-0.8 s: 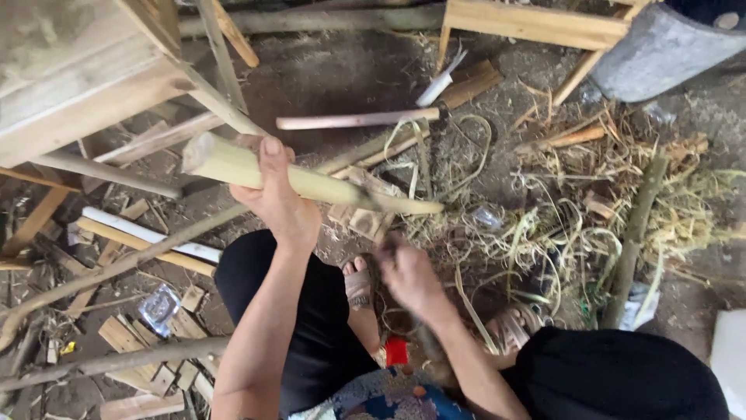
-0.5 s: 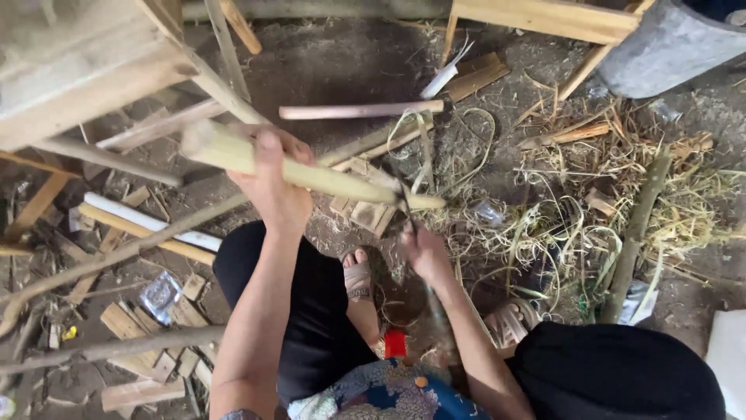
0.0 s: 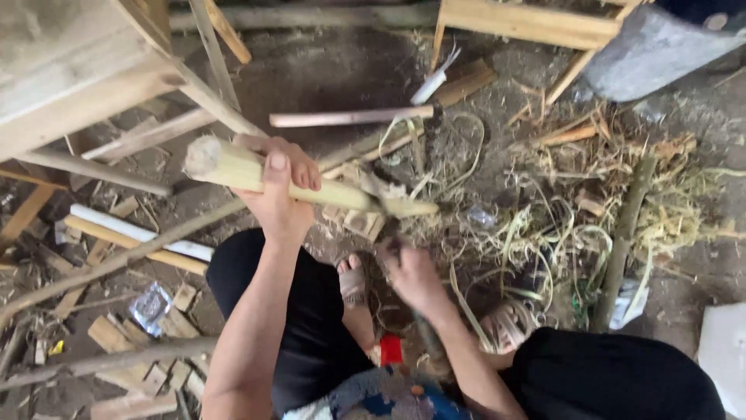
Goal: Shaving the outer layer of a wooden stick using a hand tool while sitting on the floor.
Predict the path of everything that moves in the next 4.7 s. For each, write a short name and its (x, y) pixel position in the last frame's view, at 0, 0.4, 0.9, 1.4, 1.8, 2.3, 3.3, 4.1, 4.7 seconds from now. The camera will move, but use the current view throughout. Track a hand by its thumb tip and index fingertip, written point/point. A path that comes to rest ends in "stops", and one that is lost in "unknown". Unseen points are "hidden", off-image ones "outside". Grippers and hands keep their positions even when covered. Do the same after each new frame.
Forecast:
pale peeled wooden stick: (312, 188) (311, 182) (323, 121) (376, 105) (417, 118) (422, 121) (403, 114) (420, 125) (414, 116)
long-handled dark curved knife: (403, 268) (405, 268) (448, 245) (434, 305) (424, 305) stops
left hand: (274, 144)/(276, 156) (278, 153)/(277, 169) (338, 93)/(318, 91) (404, 76)/(395, 78) (459, 115)/(446, 111) (461, 116)/(446, 119) (442, 102)/(432, 94) (461, 118)/(445, 116) (451, 108)/(440, 91)
right hand: (387, 250)/(385, 251) (385, 253)/(387, 256) (426, 238)/(427, 237) (416, 288)/(423, 282) (439, 166)/(444, 168) (418, 175)/(423, 194) (558, 287)/(543, 296) (425, 166)/(418, 185) (514, 294)/(519, 296)

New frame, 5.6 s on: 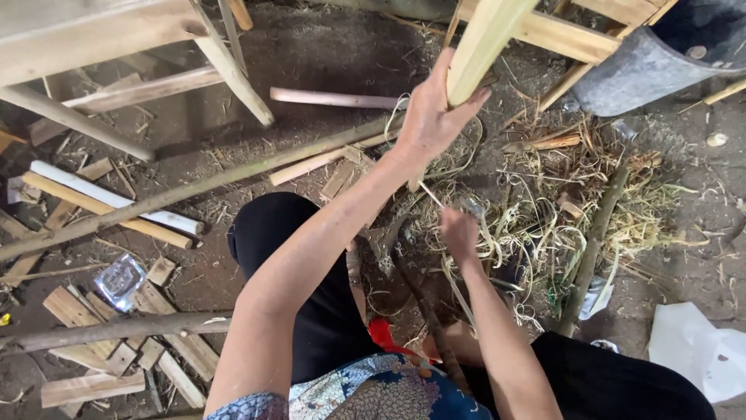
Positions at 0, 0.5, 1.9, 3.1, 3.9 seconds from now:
pale peeled wooden stick: (455, 96) (466, 93) (457, 91) (453, 84) (437, 84)
left hand: (486, 97)/(472, 59) (488, 92)/(485, 37) (476, 100)/(459, 46) (466, 101)/(462, 37) (447, 113)/(442, 58)
right hand: (445, 209)/(443, 224) (507, 231)/(495, 236) (486, 228)/(500, 232) (485, 230)/(487, 214) (484, 229)/(496, 209)

